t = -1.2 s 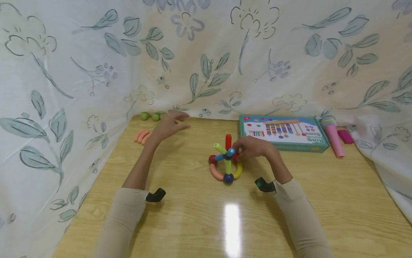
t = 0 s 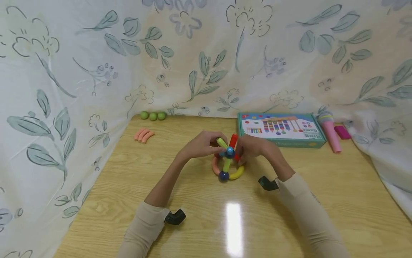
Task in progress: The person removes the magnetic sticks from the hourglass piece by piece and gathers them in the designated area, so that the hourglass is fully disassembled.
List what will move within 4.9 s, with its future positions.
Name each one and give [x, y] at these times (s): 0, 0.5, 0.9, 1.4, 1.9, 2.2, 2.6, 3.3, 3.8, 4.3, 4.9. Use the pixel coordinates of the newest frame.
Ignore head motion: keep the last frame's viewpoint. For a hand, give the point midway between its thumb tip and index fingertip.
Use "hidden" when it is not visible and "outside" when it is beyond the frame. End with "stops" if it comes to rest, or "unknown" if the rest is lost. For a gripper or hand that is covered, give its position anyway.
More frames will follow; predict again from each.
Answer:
light green magnetic stick: [222, 143] [222, 142] [204, 132] [178, 134] [177, 136] [179, 136] stops
light blue magnetic stick: [230, 150] [230, 150] [230, 150] [230, 150] [230, 150] [230, 150] [230, 150] [230, 150] [230, 150] [228, 148] [216, 137]
left hand: [227, 149] [227, 147] [206, 132] [180, 133] [177, 142] [180, 138] [182, 138] [220, 146] [232, 154] [230, 153] [217, 141]

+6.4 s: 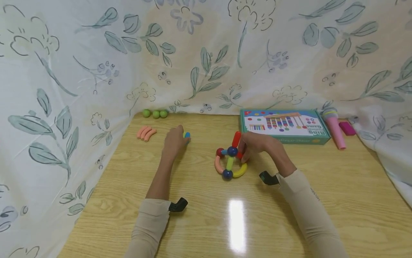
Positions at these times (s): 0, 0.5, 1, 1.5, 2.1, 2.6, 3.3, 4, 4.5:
red magnetic stick: [236, 139] [236, 139] [236, 139] [236, 138] [233, 133] [202, 132] [192, 137] stops
left hand: [187, 136] [201, 129] [237, 140] [239, 144] [234, 139] [201, 136] [191, 142] [241, 151] [239, 156]

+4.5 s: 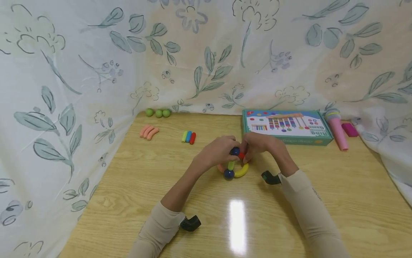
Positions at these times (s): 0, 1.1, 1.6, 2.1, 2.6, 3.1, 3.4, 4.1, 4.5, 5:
dark blue magnetic ball: [235, 151] [232, 149] [230, 150] [227, 147] [222, 142] [221, 141] [220, 142] [215, 142] [183, 115] [176, 111]
light green magnetic stick: [231, 165] [240, 165] [239, 165] stops
left hand: [241, 156] [238, 155] [234, 156] [235, 152] [232, 147] [230, 146] [229, 146] [223, 144] [189, 116] [178, 110]

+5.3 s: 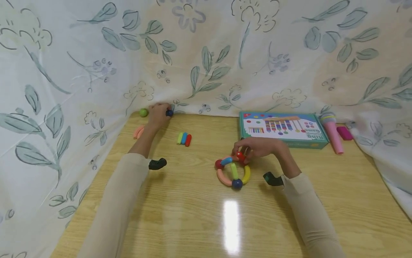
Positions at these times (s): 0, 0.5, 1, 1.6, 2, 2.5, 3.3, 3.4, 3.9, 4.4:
dark blue magnetic ball: [169, 113] [167, 115] [162, 120] stops
light blue magnetic stick: [227, 161] [227, 161] [228, 160] [230, 156] [229, 155] [210, 139] [194, 141] stops
left hand: [170, 113] [178, 110] [228, 162] [231, 161] [229, 159] [214, 139] [197, 143] [198, 142] [232, 167] [236, 174]
right hand: [240, 161] [241, 161] [243, 160] [249, 164] stops

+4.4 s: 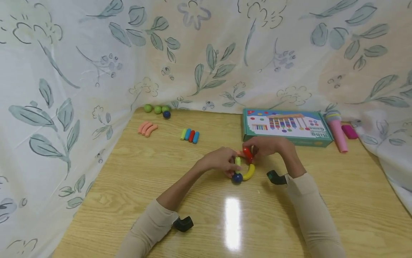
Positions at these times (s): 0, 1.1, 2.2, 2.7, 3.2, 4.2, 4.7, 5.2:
light green magnetic stick: [238, 164] [208, 136] hidden [202, 141] stops
red magnetic stick: [247, 153] [247, 153] [247, 153] [246, 154] [247, 154] [241, 149] [224, 142] [209, 136]
left hand: [240, 170] [211, 139] [200, 129] [198, 135] [238, 145] [243, 149] [216, 134] [210, 134]

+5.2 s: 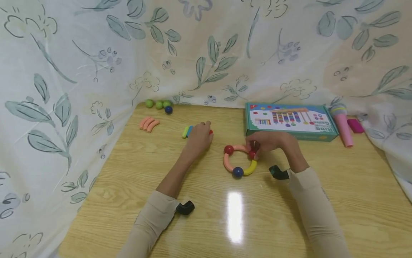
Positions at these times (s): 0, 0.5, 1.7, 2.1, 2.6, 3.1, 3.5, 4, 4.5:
red magnetic ball: [229, 150] [230, 151] [232, 154] [232, 154] [213, 136] [184, 108] [180, 106] [180, 108] [178, 110]
pink and yellow magnetic ring base: [239, 161] [242, 161] [245, 165] [247, 166] [247, 166] [248, 166] [248, 165] [248, 165] hidden
left hand: [212, 129] [230, 143] [237, 158] [236, 157] [216, 137] [186, 109] [181, 107] [185, 106] [240, 144]
right hand: [254, 157] [255, 156] [243, 164] [247, 165] [250, 168] stops

